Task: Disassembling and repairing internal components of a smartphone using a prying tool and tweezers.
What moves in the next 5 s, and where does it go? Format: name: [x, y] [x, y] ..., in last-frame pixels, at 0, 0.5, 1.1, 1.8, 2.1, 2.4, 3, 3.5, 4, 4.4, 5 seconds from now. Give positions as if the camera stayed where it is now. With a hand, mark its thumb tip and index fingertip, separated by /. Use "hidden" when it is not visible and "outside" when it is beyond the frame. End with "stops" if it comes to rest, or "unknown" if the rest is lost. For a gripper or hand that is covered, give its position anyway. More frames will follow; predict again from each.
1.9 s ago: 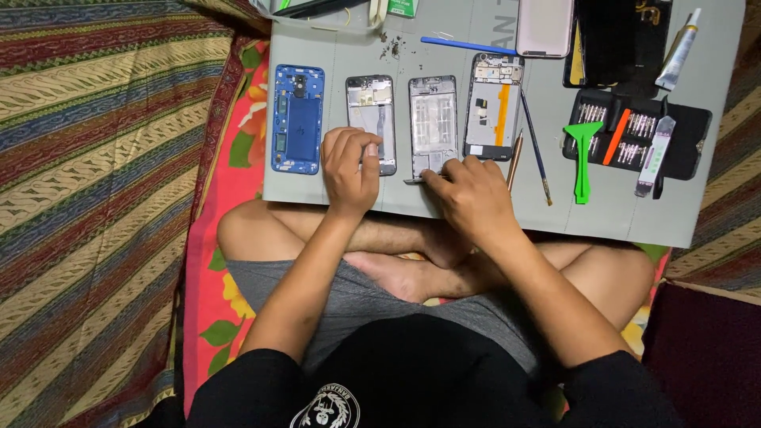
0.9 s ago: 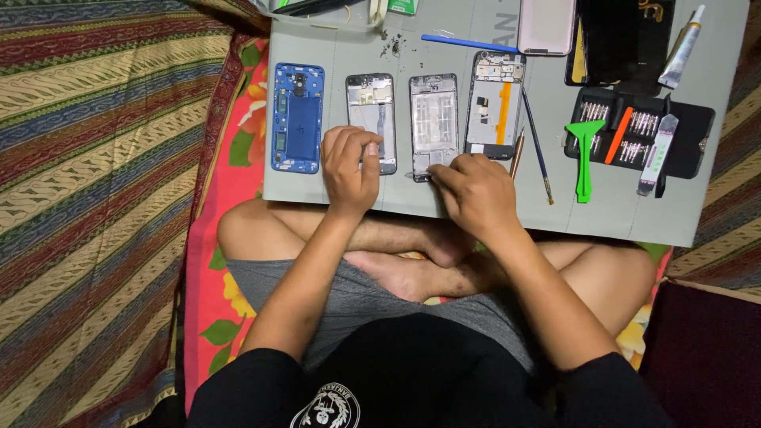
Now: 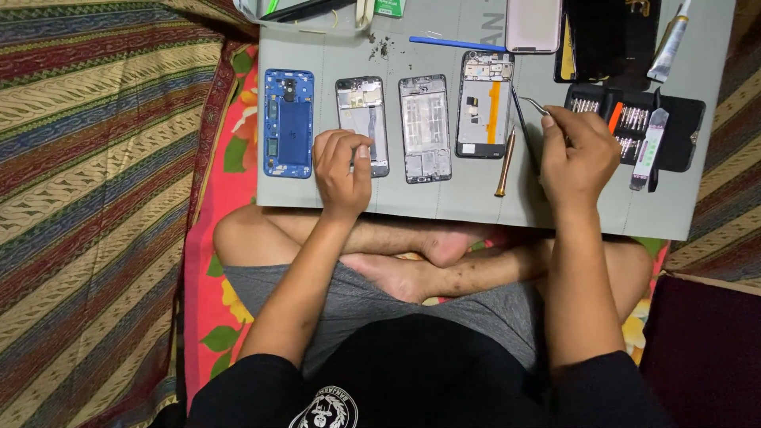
metal tweezers: [541, 109] [514, 96] [510, 89] [508, 88] [509, 82] [502, 68] [499, 95] [488, 113] [491, 125] stops
right hand: [550, 119]/[547, 110] [520, 106]/[520, 98] [517, 97]/[517, 91] [515, 97]/[516, 91] [517, 91]/[516, 85] [513, 77]/[511, 70] [504, 99]/[503, 95] [499, 118]/[498, 115] [502, 131]/[501, 126] [502, 136]/[502, 131] [502, 137]/[502, 132]

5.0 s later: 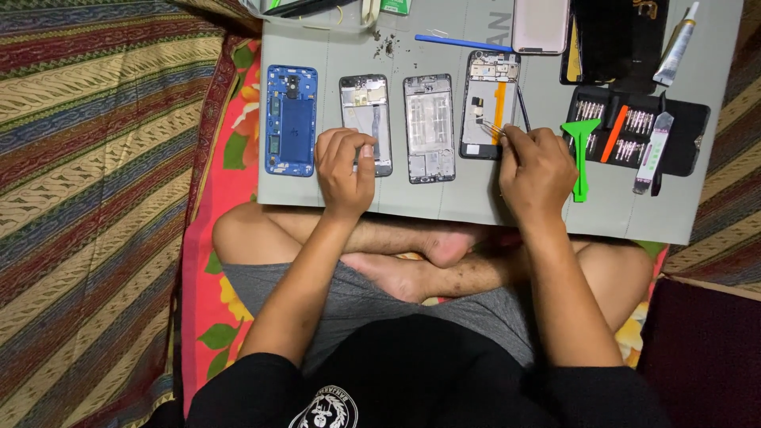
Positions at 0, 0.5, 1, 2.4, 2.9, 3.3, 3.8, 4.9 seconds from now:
metal tweezers: [495, 131] [497, 132] [499, 129] [535, 146] stops
green plastic prying tool: [580, 151] [580, 151] [580, 151] [588, 149] [428, 152] [424, 145] [423, 142] [424, 124]
left hand: [367, 145]/[376, 146] [367, 146]/[375, 148] [369, 146]/[377, 147] [420, 166]/[409, 134] [417, 163]/[406, 121] [410, 166]/[406, 126] [410, 165]/[406, 126] [410, 165]/[406, 120]
right hand: [506, 137]/[507, 133] [505, 140]/[504, 133] [507, 139]/[505, 134] [579, 160]/[593, 144] [438, 172]/[429, 148] [431, 168]/[425, 143] [434, 165]/[424, 138] [426, 155]/[423, 120]

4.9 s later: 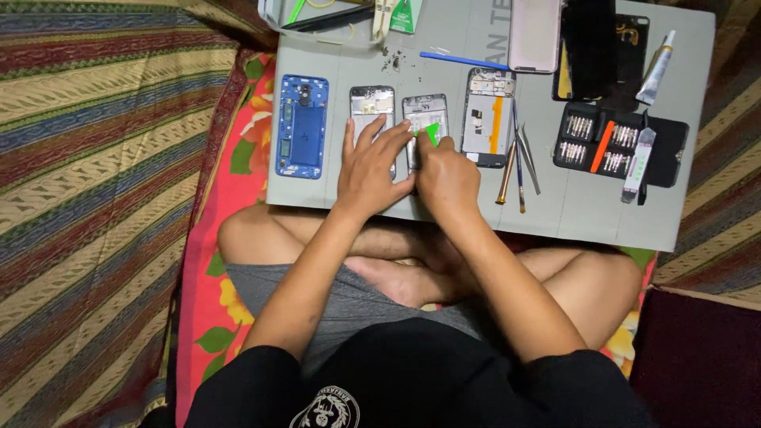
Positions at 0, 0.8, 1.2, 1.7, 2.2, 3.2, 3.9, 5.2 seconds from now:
green plastic prying tool: [430, 134] [429, 146] [430, 146] [430, 148] [431, 145] [449, 159] [450, 179] [431, 171]
right hand: [426, 168]/[424, 135] [427, 175]/[424, 148] [423, 176]/[426, 147] [425, 178]/[426, 149] [425, 180]/[426, 147] [455, 173]/[456, 156] [439, 184]/[437, 167] [421, 161]/[423, 156]

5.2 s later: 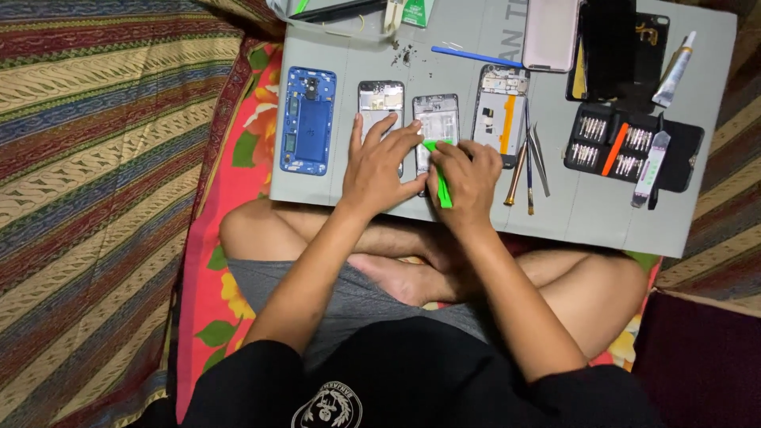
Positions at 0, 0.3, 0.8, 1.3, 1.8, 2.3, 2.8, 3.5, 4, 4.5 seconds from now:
green plastic prying tool: [440, 172] [440, 165] [443, 164] [445, 165] [401, 177] [383, 158] [385, 158] [414, 166] [382, 165] [378, 157]
black-edged phone chassis with dark flex cable: [380, 120] [380, 120] [378, 133] [384, 134] [377, 130] [377, 128] [377, 128] [381, 137] [384, 144] [381, 146]
left hand: [428, 174]/[420, 139] [414, 159]/[413, 130] [401, 170]/[357, 125] [396, 170]/[354, 123] [388, 169]/[349, 127] [391, 164]/[355, 134] [391, 169]/[355, 134] [387, 178]/[349, 130] [370, 185]/[344, 131] [369, 187]/[346, 137]
right hand: [430, 161]/[431, 156] [432, 153]/[431, 147] [432, 153]/[436, 146] [432, 154]/[436, 148] [387, 166]/[390, 162] [374, 145]/[374, 144] [372, 146]/[372, 145] [402, 163]/[399, 162] [373, 162]/[375, 159] [370, 157]/[371, 156]

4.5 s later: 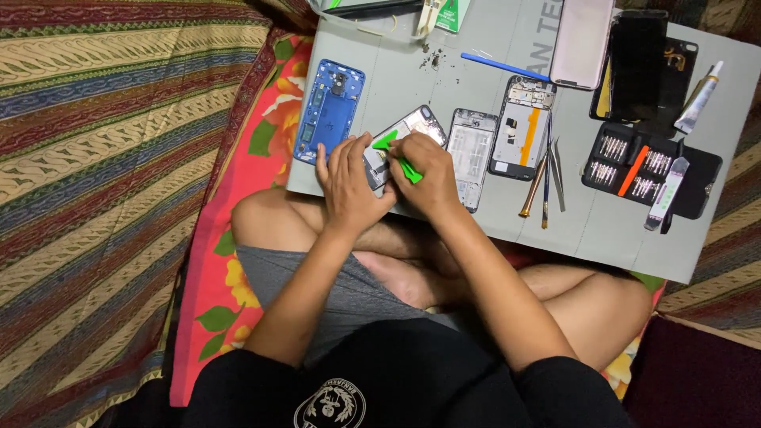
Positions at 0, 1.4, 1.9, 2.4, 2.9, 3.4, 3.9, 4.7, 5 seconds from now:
green plastic prying tool: [398, 157] [418, 169] [409, 169] [402, 168] [402, 168] [390, 152] [388, 144] [393, 139] [393, 139]
right hand: [390, 156]/[392, 156] [421, 183]/[418, 163] [396, 185]/[397, 169] [405, 181]/[396, 162] [396, 189]/[396, 161] [404, 179]/[395, 156] [398, 181]/[394, 146] [406, 171]/[397, 141] [406, 172]/[396, 142]

